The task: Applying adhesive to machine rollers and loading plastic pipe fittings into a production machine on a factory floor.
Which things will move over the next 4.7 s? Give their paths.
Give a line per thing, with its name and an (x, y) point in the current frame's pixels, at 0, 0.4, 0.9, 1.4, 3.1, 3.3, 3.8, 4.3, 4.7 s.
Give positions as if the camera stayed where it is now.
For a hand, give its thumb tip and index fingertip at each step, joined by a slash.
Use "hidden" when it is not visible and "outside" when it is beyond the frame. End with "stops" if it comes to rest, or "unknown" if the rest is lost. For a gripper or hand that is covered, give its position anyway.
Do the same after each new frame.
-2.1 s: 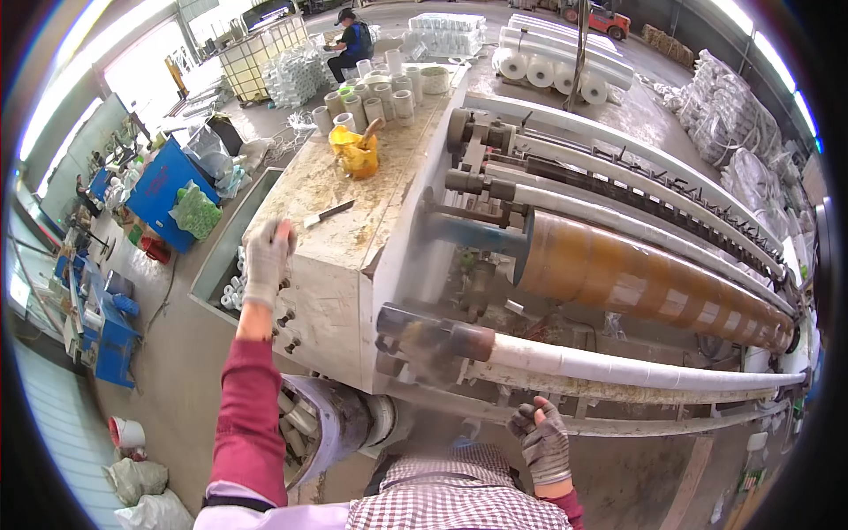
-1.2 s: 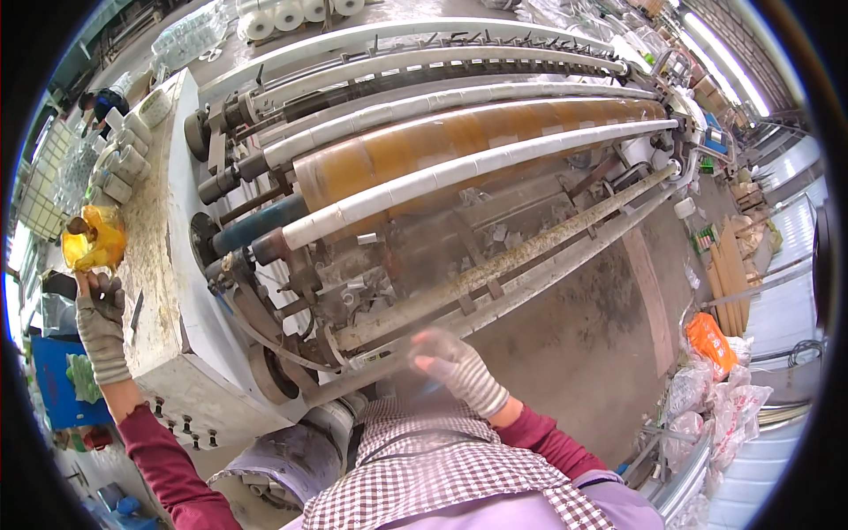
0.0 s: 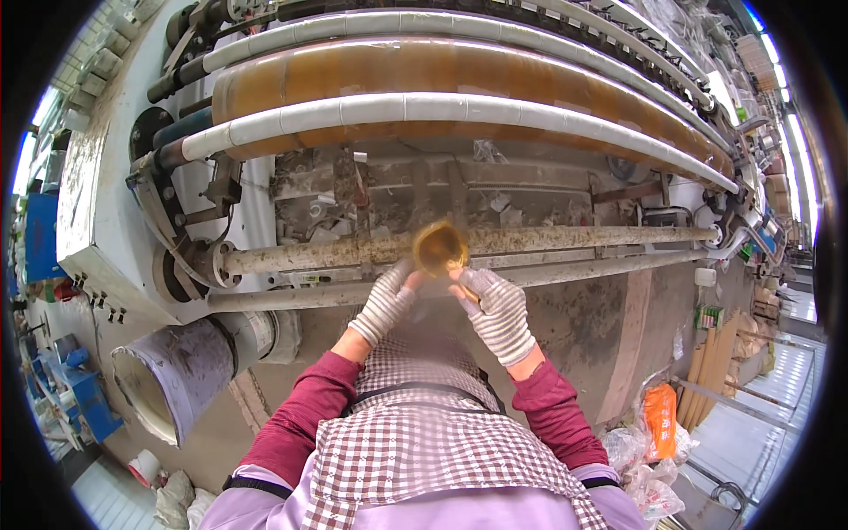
yellow glue cup: (440, 249) (446, 249) (399, 207) (453, 224) (690, 240) (699, 230) (753, 196) (763, 172) (757, 168)
wooden-handled glue brush: (458, 277) (454, 283) (400, 119) (601, 139) (737, 193) (740, 197) (791, 226) (789, 215) (773, 179)
left hand: (420, 275)/(423, 263) (421, 274)/(424, 269) (380, 232)/(384, 229) (436, 244)/(440, 244) (687, 250)/(680, 259) (699, 242)/(690, 244) (750, 195)/(739, 198) (759, 162)/(755, 166) (753, 159)/(750, 163)
right hand: (457, 290)/(460, 274) (447, 291)/(452, 272) (402, 138)/(410, 117) (599, 154)/(614, 139) (731, 200)/(734, 196) (734, 205)/(739, 198) (786, 240)/(787, 236) (788, 225)/(787, 222) (771, 178)/(770, 174)

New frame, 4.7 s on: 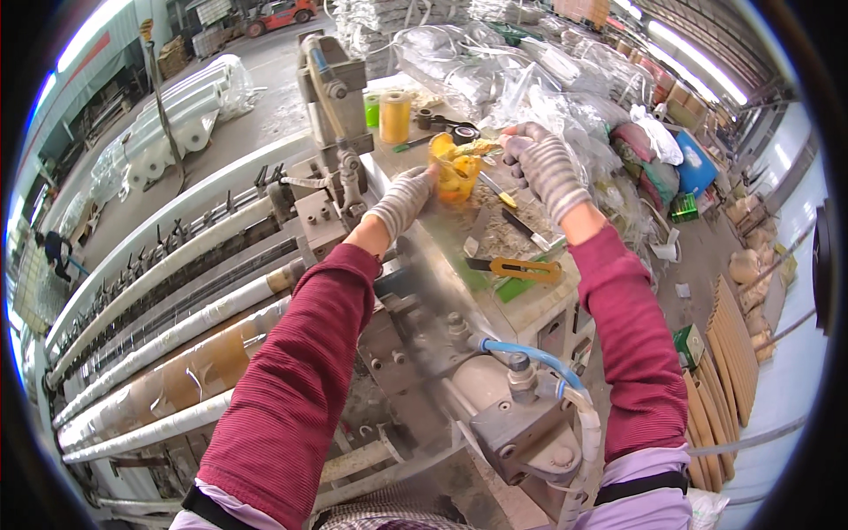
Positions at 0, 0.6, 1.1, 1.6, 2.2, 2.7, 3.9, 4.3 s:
yellow glue cup: (454, 172) (424, 175) stops
wooden-handled glue brush: (490, 144) (457, 155) (457, 155) (457, 155) hidden hidden hidden hidden
clear plastic film: hidden (271, 422) (286, 404) (247, 413) (213, 441) (192, 448) (155, 454) (107, 439)
left hand: (435, 162)/(438, 180) (252, 461)/(258, 452) (269, 426)/(267, 419) (226, 421)/(234, 407) (211, 469)/(219, 454) (190, 466)/(193, 464) (149, 457)/(148, 452) (96, 438)/(102, 435)
right hand: (504, 141)/(504, 131) (531, 473)/(526, 458) (312, 383)/(317, 364) (307, 390)/(307, 381) (246, 455)/(247, 436) (235, 460)/(237, 458) (178, 450)/(180, 446) (117, 425)/(120, 422)

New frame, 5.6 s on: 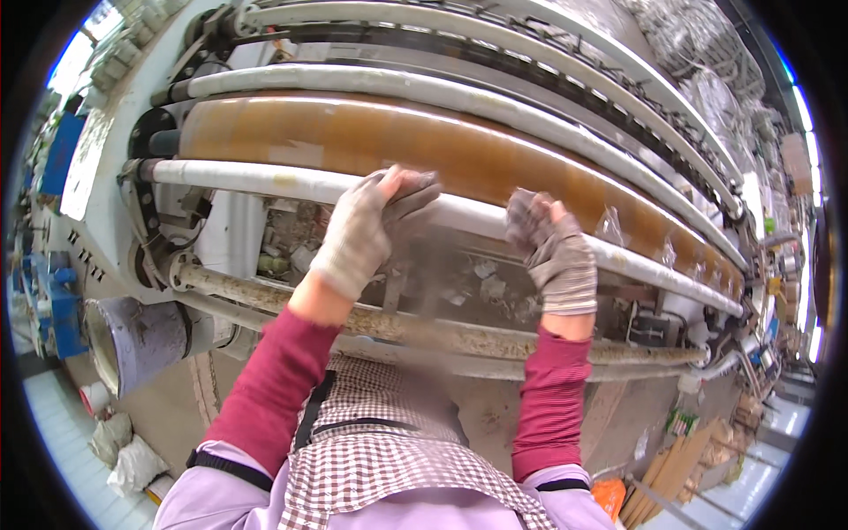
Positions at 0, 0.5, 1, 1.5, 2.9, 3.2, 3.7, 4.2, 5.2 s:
clear plastic film: (477, 196) (396, 226) (296, 229) (263, 106) (641, 238) (662, 252) (726, 291) hidden hidden
left hand: (391, 173)/(407, 176) (381, 246)/(391, 239) (240, 279)/(249, 285) (284, 74)/(293, 63) (560, 201)/(577, 159) (540, 186)/(558, 145) (718, 305)/(730, 293) (715, 252)/(718, 233) (708, 261)/(709, 238)
right hand: (561, 205)/(541, 202) (390, 261)/(388, 253) (295, 262)/(298, 258) (307, 113)/(309, 112) (649, 243)/(646, 233) (680, 261)/(679, 253) (704, 366)/(708, 361) (706, 393)/(706, 390) (674, 409)/(673, 406)

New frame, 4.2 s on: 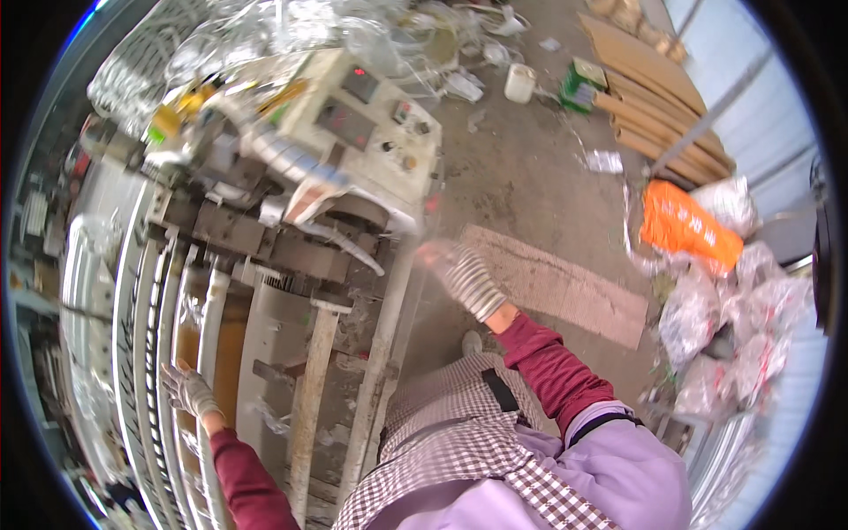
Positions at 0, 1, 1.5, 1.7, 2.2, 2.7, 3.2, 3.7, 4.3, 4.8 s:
left hand: (182, 356)/(165, 358) (215, 300)/(192, 302) (222, 284)/(196, 288) (217, 292)/(193, 293) (191, 336)/(186, 340) (180, 314)/(165, 323) (181, 312)/(166, 317) (188, 305)/(173, 313) stops
right hand: (429, 261)/(422, 256) (484, 280)/(480, 277) (466, 203)/(466, 207) (449, 197)/(450, 200) (459, 187)/(459, 190) (425, 181)/(431, 182) (423, 182)/(428, 180) (423, 184)/(427, 182) (424, 183)/(429, 181) (466, 170)/(467, 173)

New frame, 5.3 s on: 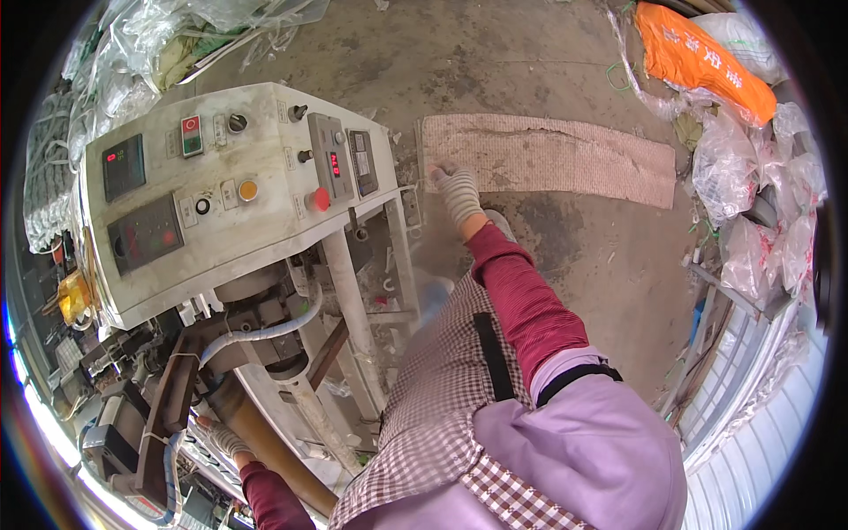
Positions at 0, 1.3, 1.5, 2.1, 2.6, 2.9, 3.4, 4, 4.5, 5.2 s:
right hand: (427, 167)/(427, 166) (382, 164)/(383, 162) (356, 165)/(362, 157) (324, 152)/(332, 144) (320, 151)/(329, 141) (327, 145)/(334, 131) (400, 136)/(405, 131) (391, 159)/(392, 154) (231, 164)/(218, 137) (271, 105)/(251, 84)

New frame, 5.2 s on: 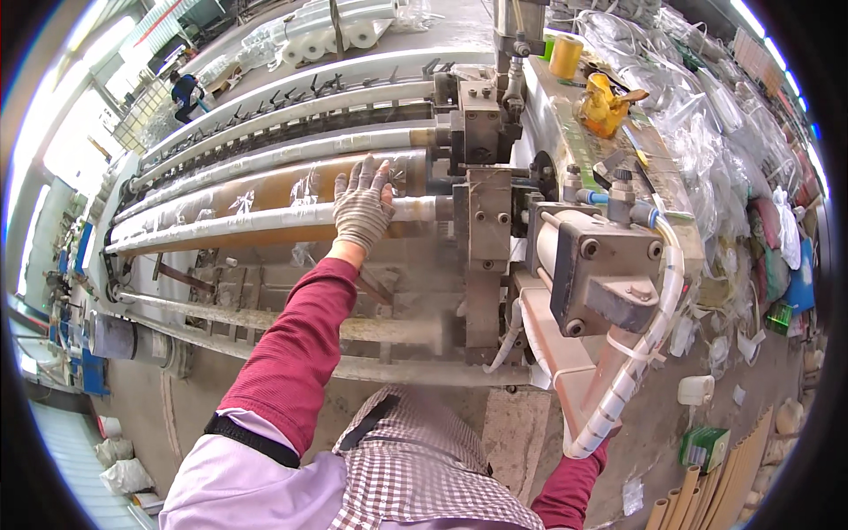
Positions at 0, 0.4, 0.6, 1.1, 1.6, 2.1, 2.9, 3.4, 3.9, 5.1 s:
yellow utility knife: (627, 196) (627, 196) (627, 196) (627, 196) (627, 196) (460, 364) (400, 252) (399, 248) (401, 252) hidden
left hand: (384, 188)/(384, 160) (392, 203)/(381, 172) (396, 187)/(382, 160) (372, 182)/(370, 160) (446, 385)/(456, 364) (437, 371)/(441, 347) (402, 285)/(413, 277) (398, 281)/(418, 273) unknown
right hand: (626, 359)/(644, 347) (637, 355)/(650, 351) (636, 354)/(648, 348) (657, 316)/(669, 301) (651, 237)/(658, 214) (465, 385)/(470, 369) (400, 284)/(412, 256) (399, 282)/(412, 255) (402, 288)/(414, 261) (634, 412)/(656, 398)

